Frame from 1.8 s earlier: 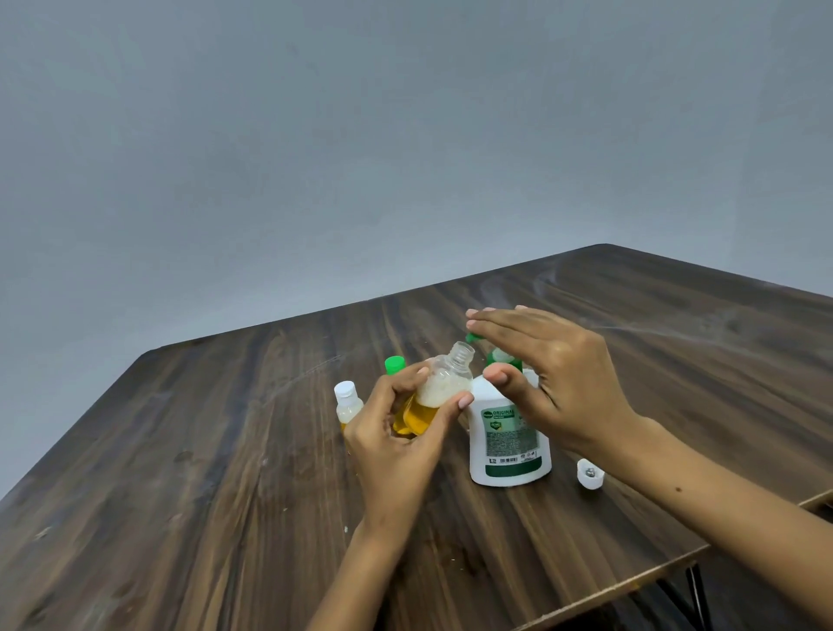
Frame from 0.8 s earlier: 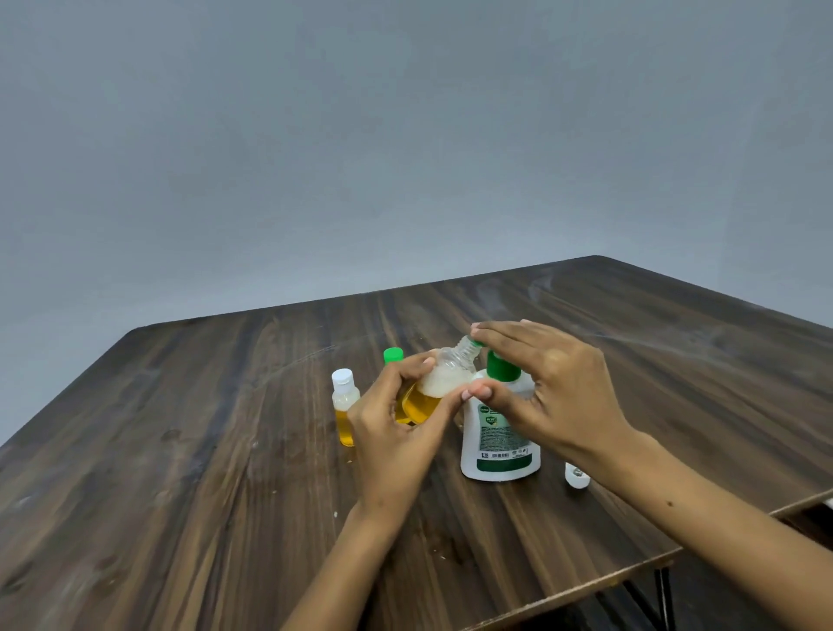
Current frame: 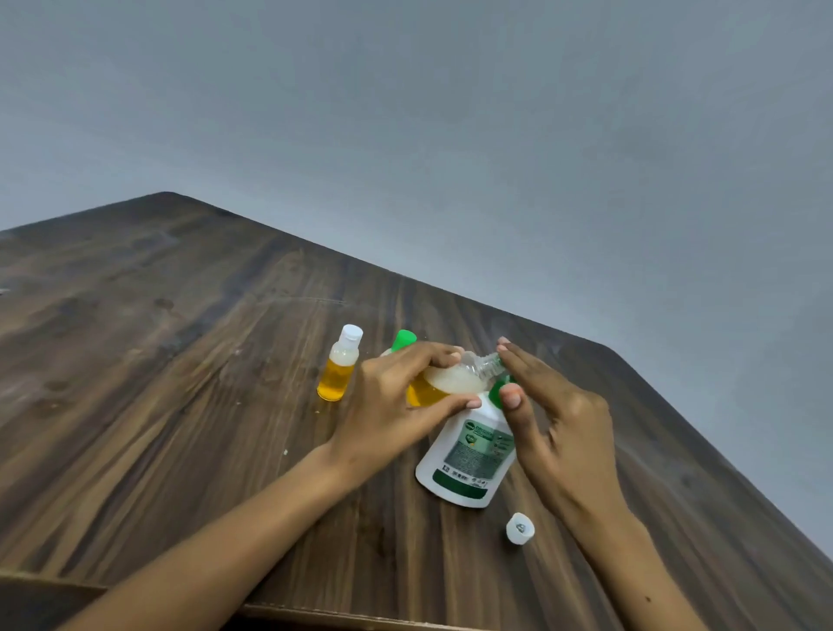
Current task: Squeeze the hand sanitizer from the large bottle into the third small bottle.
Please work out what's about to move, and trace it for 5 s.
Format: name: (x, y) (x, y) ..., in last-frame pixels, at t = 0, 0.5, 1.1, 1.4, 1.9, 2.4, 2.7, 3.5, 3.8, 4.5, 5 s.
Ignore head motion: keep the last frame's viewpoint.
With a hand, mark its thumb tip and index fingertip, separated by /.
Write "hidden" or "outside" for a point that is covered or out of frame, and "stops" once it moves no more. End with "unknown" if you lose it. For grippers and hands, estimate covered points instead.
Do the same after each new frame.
left hand: (477, 389)/(451, 356) (479, 397)/(457, 357) (490, 398)/(469, 362) (489, 400)/(467, 367) (480, 399)/(455, 369) (479, 402)/(452, 364) (480, 402)/(453, 363) (476, 407)/(449, 367) (476, 403)/(450, 367) (480, 401)/(461, 352) (477, 403)/(461, 355)
right hand: (507, 377)/(495, 344) (515, 363)/(499, 335) (575, 379)/(510, 347) (575, 367)/(508, 342) (555, 368)/(507, 349) (552, 377)/(505, 350) (546, 380)/(503, 352) (553, 376)/(507, 349) (542, 377)/(501, 351) (537, 384)/(503, 354) (547, 382)/(511, 346)

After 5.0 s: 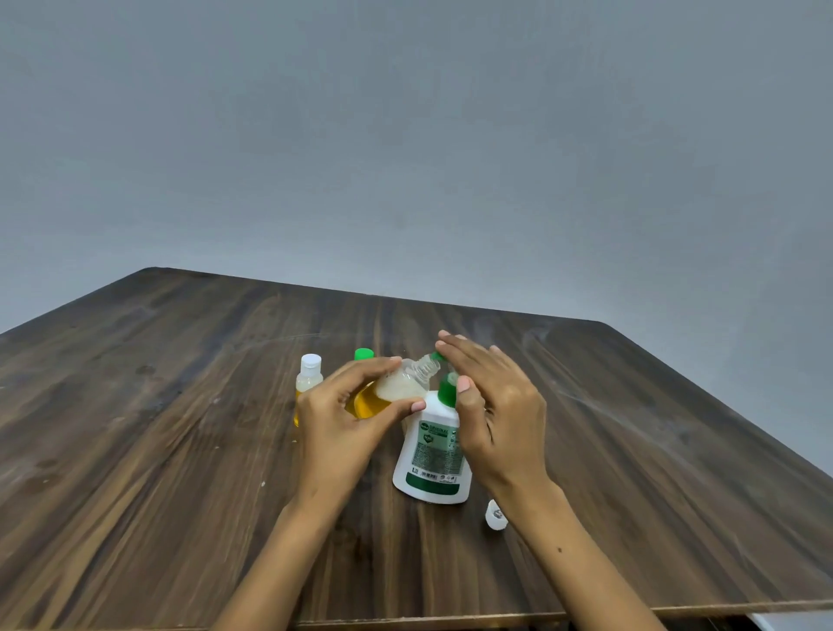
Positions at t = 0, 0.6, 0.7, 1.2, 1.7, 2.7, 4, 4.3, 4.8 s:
right hand: (467, 369)/(439, 342) (459, 369)/(433, 351) (464, 365)/(434, 346) (465, 358)/(437, 339) (454, 358)/(431, 335) (464, 358)/(439, 341) (456, 371)/(433, 351) stops

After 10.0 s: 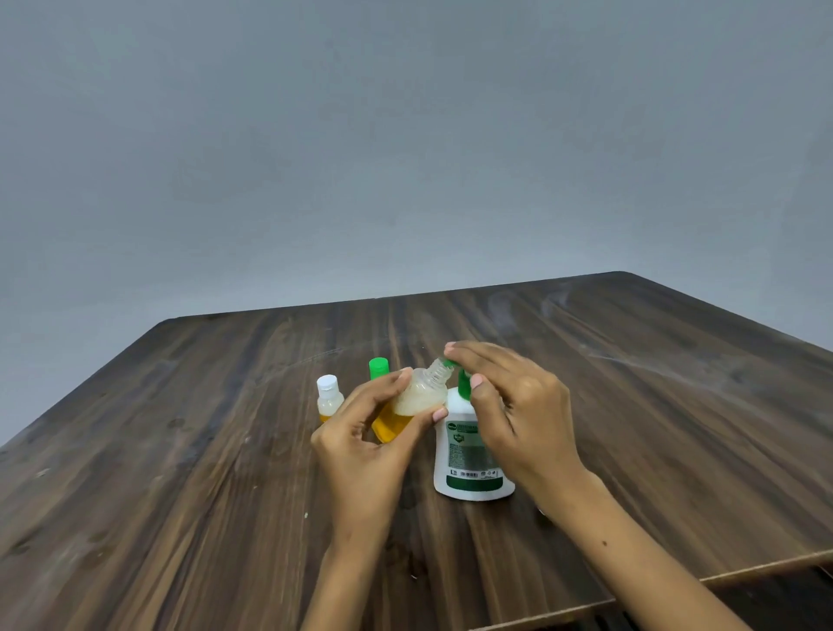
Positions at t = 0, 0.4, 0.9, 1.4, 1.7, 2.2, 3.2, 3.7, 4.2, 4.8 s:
right hand: (477, 363)/(447, 347) (472, 351)/(439, 336) (476, 351)/(443, 338) (476, 357)/(443, 349) (472, 342)/(440, 341) (482, 367)/(446, 350) (480, 361)/(442, 345) (477, 363)/(445, 350) (478, 356)/(443, 344) (478, 365)/(443, 350)

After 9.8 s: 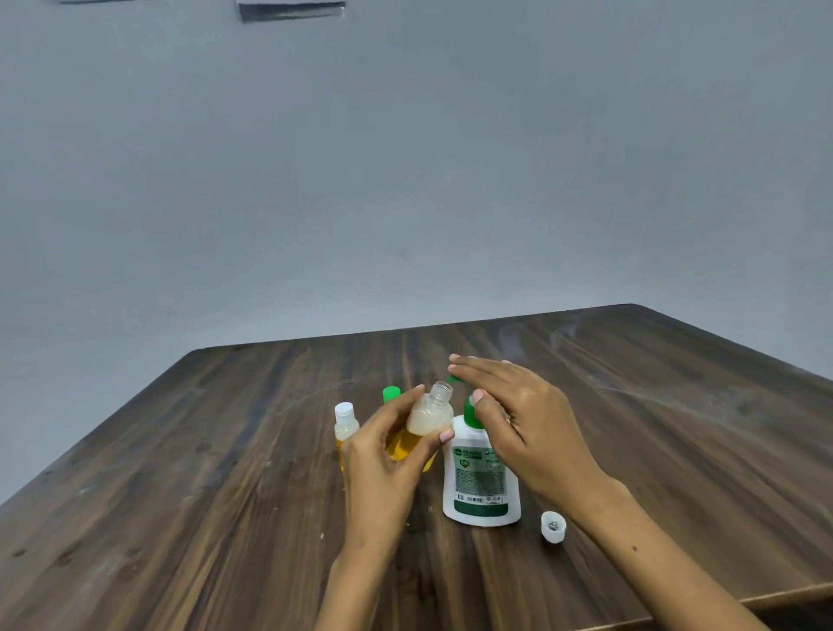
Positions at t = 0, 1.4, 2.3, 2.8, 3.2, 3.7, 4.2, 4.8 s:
right hand: (480, 385)/(448, 367) (477, 399)/(451, 378) (471, 388)/(446, 371) (472, 403)/(450, 379) (470, 402)/(450, 383) (471, 394)/(448, 376) stops

